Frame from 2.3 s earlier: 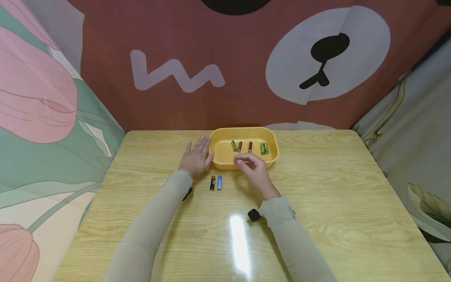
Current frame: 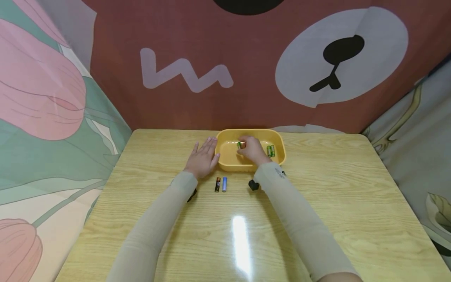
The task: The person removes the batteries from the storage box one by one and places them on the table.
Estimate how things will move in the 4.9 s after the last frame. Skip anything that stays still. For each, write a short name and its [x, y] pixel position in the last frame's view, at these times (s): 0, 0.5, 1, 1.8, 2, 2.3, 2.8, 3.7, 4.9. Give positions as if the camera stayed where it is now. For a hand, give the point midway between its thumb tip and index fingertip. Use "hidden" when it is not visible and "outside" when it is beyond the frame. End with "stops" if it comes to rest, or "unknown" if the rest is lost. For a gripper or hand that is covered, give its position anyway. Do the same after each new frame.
green battery: [239, 145] [239, 145] [240, 146] [239, 145] [239, 144] [237, 143] [237, 143] [239, 145] [242, 158]
right hand: [239, 144] [240, 145] [240, 146] [236, 146] [235, 145] [235, 143] [236, 142] [239, 144] [242, 158]

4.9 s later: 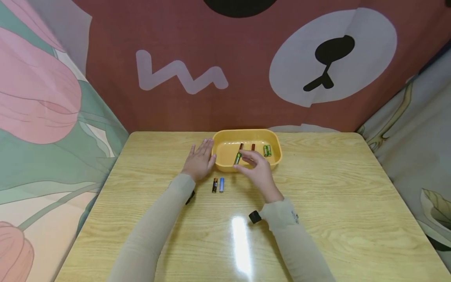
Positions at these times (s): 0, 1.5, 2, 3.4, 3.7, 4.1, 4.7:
green battery: [237, 158] [230, 181] [231, 181] [229, 183] stops
right hand: [238, 159] [231, 182] [232, 182] [228, 184] stops

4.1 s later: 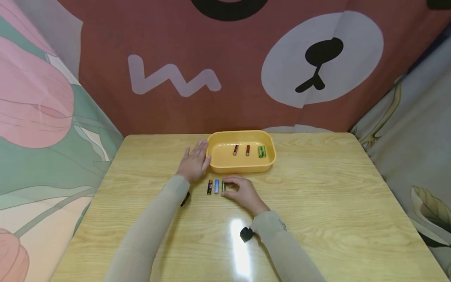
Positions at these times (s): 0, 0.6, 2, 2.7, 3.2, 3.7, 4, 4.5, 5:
right hand: [223, 188] [223, 188] [233, 179] [240, 164] [239, 152] [240, 146] [238, 143] stops

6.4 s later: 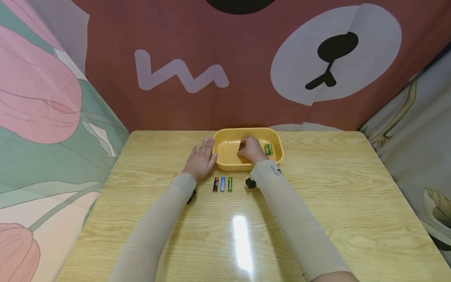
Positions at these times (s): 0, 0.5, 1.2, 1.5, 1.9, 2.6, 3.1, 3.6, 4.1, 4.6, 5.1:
dark red battery: [241, 146] [239, 146] [238, 143] [237, 140] [238, 138] [239, 141] [241, 145] [242, 150] [241, 158] [240, 167] [240, 175]
right hand: [240, 152] [239, 152] [238, 144] [238, 141] [238, 139] [240, 141] [242, 145] [242, 150] [242, 158] [241, 167] [241, 176]

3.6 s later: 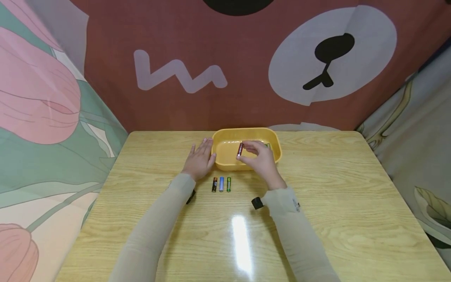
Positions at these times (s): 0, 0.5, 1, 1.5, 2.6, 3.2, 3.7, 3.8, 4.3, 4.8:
dark red battery: [240, 150] [240, 158] [239, 167] [238, 175] [237, 181] stops
right hand: [241, 150] [241, 158] [240, 167] [240, 176] [237, 182] stops

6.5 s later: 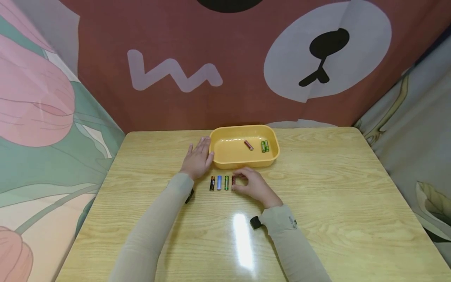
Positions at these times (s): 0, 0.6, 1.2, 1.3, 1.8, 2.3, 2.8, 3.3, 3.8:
right hand: [233, 181] [239, 172] [244, 158] [245, 156] [248, 146] [252, 140] [251, 141] [249, 143] [248, 145]

